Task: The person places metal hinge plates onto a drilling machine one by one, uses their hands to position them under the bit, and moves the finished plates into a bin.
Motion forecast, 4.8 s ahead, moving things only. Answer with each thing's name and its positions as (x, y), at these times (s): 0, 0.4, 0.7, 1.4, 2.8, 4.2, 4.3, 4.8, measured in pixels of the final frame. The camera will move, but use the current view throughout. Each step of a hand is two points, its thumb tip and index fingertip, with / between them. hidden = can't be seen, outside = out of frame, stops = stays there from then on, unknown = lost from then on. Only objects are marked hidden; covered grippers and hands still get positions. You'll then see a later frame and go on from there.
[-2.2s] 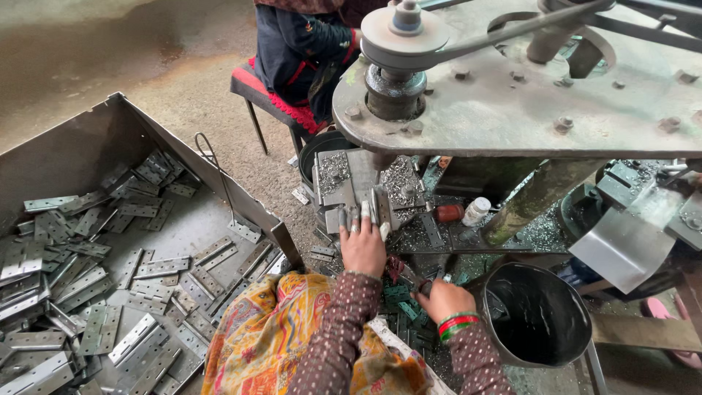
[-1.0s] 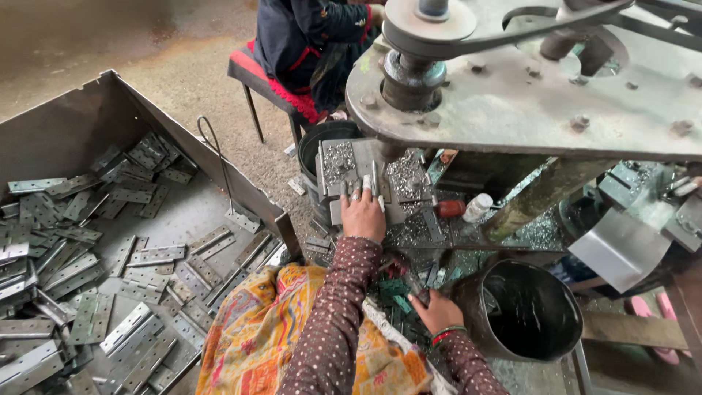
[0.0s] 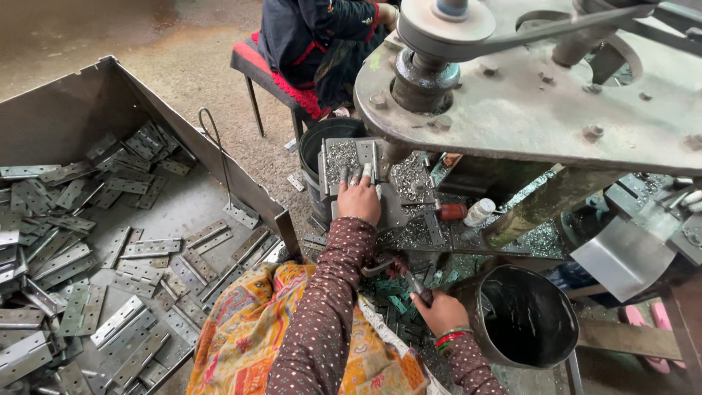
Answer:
steel hinge plate: (369, 161) (369, 163) (369, 163) (399, 227) (377, 191) (371, 167) (370, 157) (367, 166)
steel hinge plate: (140, 360) (140, 360) (140, 360) (140, 360) (140, 360) (140, 360) (140, 360) (115, 373)
metal drill feed lever: (417, 286) (415, 273) (413, 288) (416, 276) (417, 287) (419, 277) (421, 272) (424, 283)
left hand: (372, 191)/(370, 192) (372, 193)/(372, 194) (371, 194)/(371, 194) (384, 239)/(386, 229) (383, 212)/(376, 197) (376, 202)/(375, 201) (376, 197)/(375, 199) (376, 227)/(376, 213)
right hand: (411, 296)/(431, 304) (413, 285)/(434, 293) (408, 298)/(425, 301) (411, 286)/(436, 287) (412, 297)/(429, 300) (418, 291)/(435, 299) (417, 284)/(438, 290) (422, 293)/(443, 300)

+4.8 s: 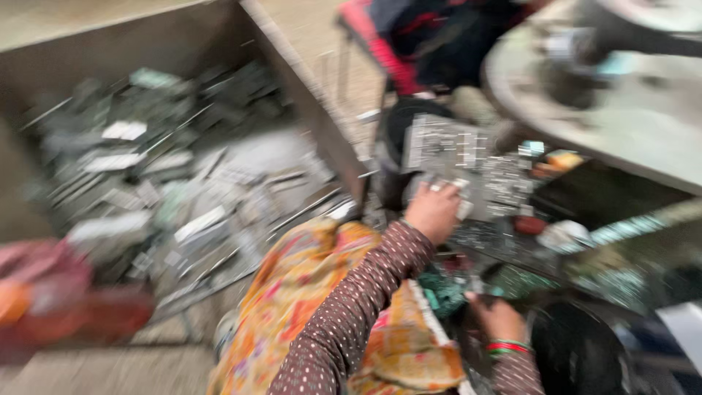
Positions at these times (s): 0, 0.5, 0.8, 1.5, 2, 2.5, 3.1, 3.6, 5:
steel hinge plate: (202, 265) (186, 267) (203, 267) (219, 263) (397, 190) (458, 205) (458, 182) (457, 183) (461, 157)
metal drill feed lever: (476, 287) (493, 283) (498, 281) (491, 281) (472, 289) (468, 287) (471, 289) (463, 294) (473, 280)
left hand: (455, 215)/(458, 202) (221, 271)/(221, 255) (214, 271)/(218, 256) (221, 276)/(222, 268) (373, 221)/(378, 208) (452, 240)/(448, 220) (455, 205)/(452, 196) (455, 210)/(451, 202) (454, 185)/(454, 186)
right hand: (472, 296)/(490, 310) (489, 294)/(506, 319) (490, 290)/(511, 319) (483, 291)/(502, 313) (465, 295)/(480, 308) (463, 295)/(478, 306) (464, 294)/(480, 309) (456, 298)/(471, 312) (468, 295)/(487, 308)

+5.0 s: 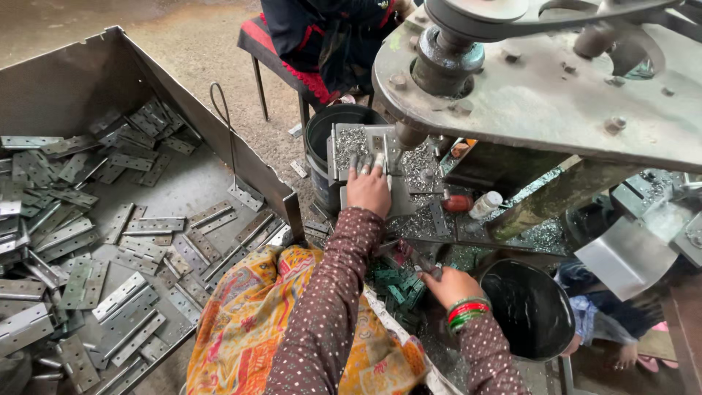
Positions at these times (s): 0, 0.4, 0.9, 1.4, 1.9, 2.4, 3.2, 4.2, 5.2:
steel hinge plate: (382, 151) (379, 146) (390, 214) (384, 186) (386, 182) (385, 178) (383, 173) (384, 160) (378, 152)
left hand: (383, 179)/(383, 180) (380, 174)/(379, 173) (386, 229)/(389, 218) (377, 204)/(378, 182) (387, 212)/(384, 203) (389, 208)/(385, 200) (387, 198)/(385, 197) (382, 189)/(380, 191) (252, 291)/(251, 270)
right hand: (421, 278)/(441, 285) (414, 281)/(430, 287) (418, 279)/(436, 284) (417, 279)/(437, 284) (422, 279)/(440, 285) (418, 280)/(440, 293) (420, 280)/(437, 292) (416, 283)/(432, 296) (433, 277)/(454, 296)

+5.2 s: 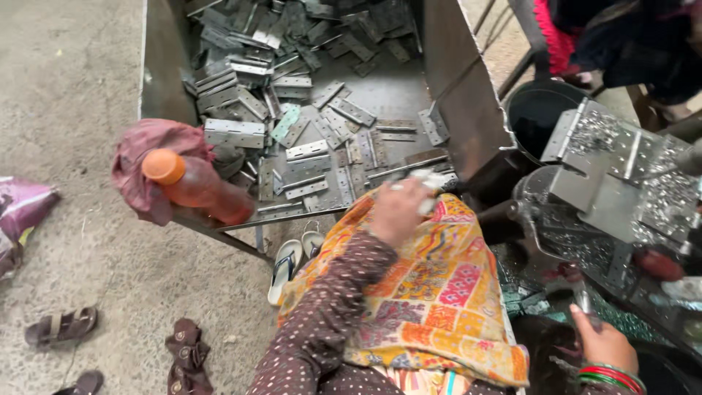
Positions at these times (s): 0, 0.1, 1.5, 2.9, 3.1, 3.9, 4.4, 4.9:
steel hinge plate: (305, 187) (305, 187) (313, 188) (607, 201) (606, 203) (611, 186) (612, 183) (611, 175)
metal drill feed lever: (582, 301) (583, 301) (601, 308) (567, 292) (575, 294) (574, 290) (551, 298) (546, 299)
left hand: (420, 206)/(431, 188) (375, 199)/(386, 182) (293, 192)/(293, 187) (577, 229)/(579, 208) (588, 239)/(588, 220) (591, 219)/(590, 201) (589, 214)/(590, 200) (594, 203)/(588, 197)
right hand: (574, 310)/(582, 342) (575, 310)/(581, 343) (587, 312)/(596, 348) (560, 302)/(572, 323) (567, 301)/(578, 323) (568, 299)/(572, 316) (540, 300)/(551, 317) (537, 303)/(545, 319)

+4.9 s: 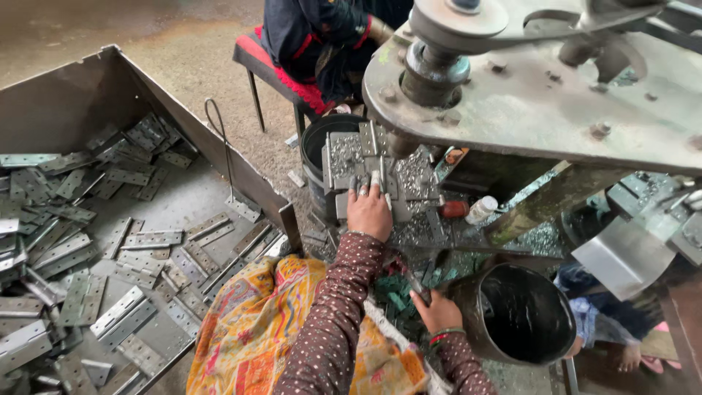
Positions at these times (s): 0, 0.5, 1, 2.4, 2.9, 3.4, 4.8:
steel hinge plate: (380, 179) (375, 163) (380, 154) (364, 199) (386, 200) (379, 188) (382, 172)
left hand: (383, 204)/(380, 201) (378, 191)/(375, 192) (382, 184)/(381, 187) (357, 212)/(341, 189) (391, 226)/(382, 214) (387, 211)/(378, 194) (387, 198)/(384, 198)
right hand: (412, 295)/(428, 300) (411, 292)/(427, 297) (418, 292)/(435, 313) (414, 284)/(432, 293) (416, 284)/(436, 294) (416, 285)/(430, 302) (416, 288)/(434, 294)

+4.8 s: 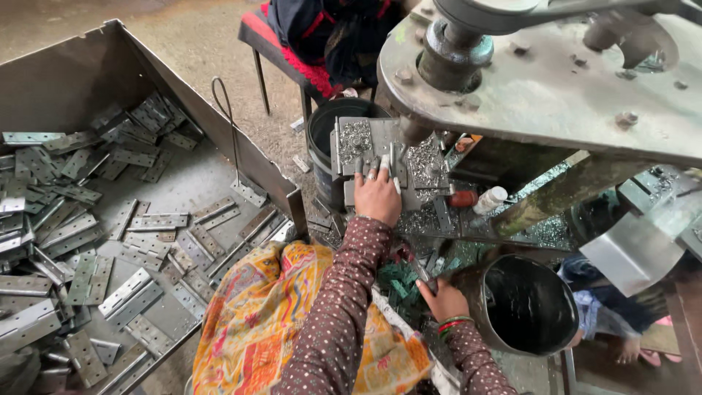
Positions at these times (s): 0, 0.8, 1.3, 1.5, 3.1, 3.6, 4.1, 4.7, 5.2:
steel hinge plate: (389, 165) (384, 150) (384, 153) (387, 152) hidden hidden hidden hidden hidden
greenish steel hinge plate: (90, 280) (90, 280) (90, 280) (90, 280) (90, 280) (84, 270) (83, 276) (347, 206) (398, 190)
metal drill feed lever: (423, 274) (425, 268) (423, 276) (430, 267) hidden hidden (449, 258) (428, 264) (426, 266)
left hand: (393, 191)/(390, 191) (387, 188)/(386, 188) (389, 195)/(384, 198) (382, 233)/(382, 216) (92, 305)/(83, 294) (84, 295)/(74, 291) (98, 299)/(83, 293) (345, 243)/(353, 225) (396, 215)/(392, 208)

